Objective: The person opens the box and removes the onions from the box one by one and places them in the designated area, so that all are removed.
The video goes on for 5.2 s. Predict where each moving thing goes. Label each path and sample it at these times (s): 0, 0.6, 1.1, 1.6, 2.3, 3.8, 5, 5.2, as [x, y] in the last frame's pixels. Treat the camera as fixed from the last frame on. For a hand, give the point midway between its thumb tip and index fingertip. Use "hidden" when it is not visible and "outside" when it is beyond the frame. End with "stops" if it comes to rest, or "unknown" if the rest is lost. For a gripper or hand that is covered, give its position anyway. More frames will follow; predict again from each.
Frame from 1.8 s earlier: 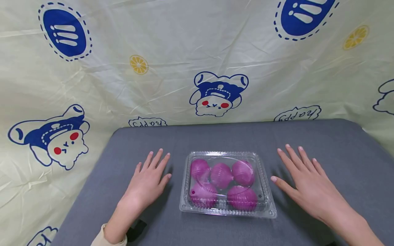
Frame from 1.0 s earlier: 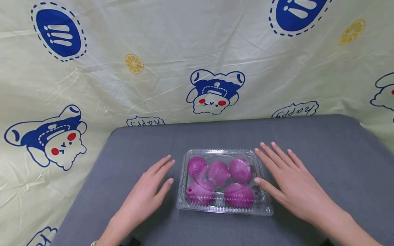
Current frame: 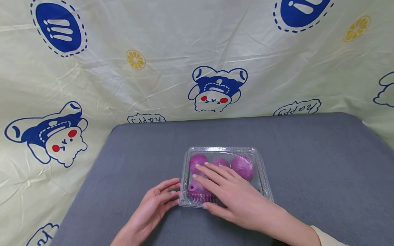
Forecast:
left hand: [185, 183] [187, 189] [191, 189] [190, 189] [191, 189] [191, 186] [192, 185] [194, 181]
right hand: [205, 190] [189, 198] [190, 199] [192, 200] [193, 199] [207, 187] [244, 183] [246, 184]

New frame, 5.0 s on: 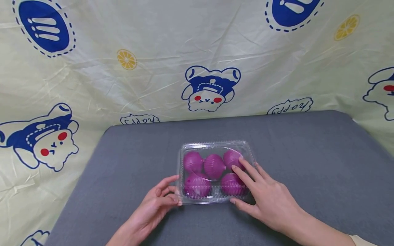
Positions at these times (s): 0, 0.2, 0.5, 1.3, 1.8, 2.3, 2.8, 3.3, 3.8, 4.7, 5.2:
left hand: [187, 186] [189, 182] [189, 179] [192, 180] [192, 180] unknown
right hand: [238, 183] [241, 183] [243, 182] [246, 180] [249, 179] [249, 179] [248, 178] [250, 177] [255, 174] [258, 146] [256, 123]

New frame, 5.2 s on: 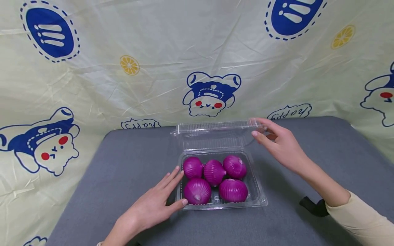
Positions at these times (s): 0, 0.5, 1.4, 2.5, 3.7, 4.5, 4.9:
right hand: [257, 127] [248, 116] [243, 128] [248, 138] [241, 167] stops

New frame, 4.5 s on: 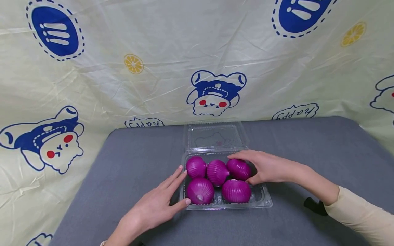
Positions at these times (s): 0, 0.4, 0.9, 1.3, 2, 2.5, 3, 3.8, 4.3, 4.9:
purple onion: [239, 169] [239, 167] [241, 162] [250, 155] [267, 153] [274, 155] [276, 157] stops
right hand: [243, 170] [243, 169] [245, 162] [254, 157] [267, 153] [277, 154] [280, 154] [279, 155] [270, 162] [251, 178]

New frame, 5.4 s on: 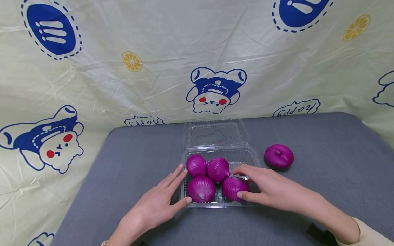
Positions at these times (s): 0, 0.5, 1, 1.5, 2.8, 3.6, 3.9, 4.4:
purple onion: [236, 189] [233, 189] [234, 189] [236, 187] [262, 174] [287, 165] [296, 160] [308, 155]
right hand: [240, 184] [233, 186] [235, 187] [239, 183] [265, 175] [288, 167] [296, 162] [307, 157]

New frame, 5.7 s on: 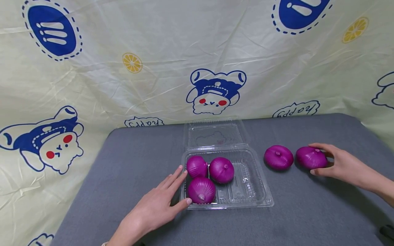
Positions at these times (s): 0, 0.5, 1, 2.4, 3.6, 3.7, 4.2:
right hand: [313, 158] [308, 155] [309, 155] [264, 160] [227, 171] stops

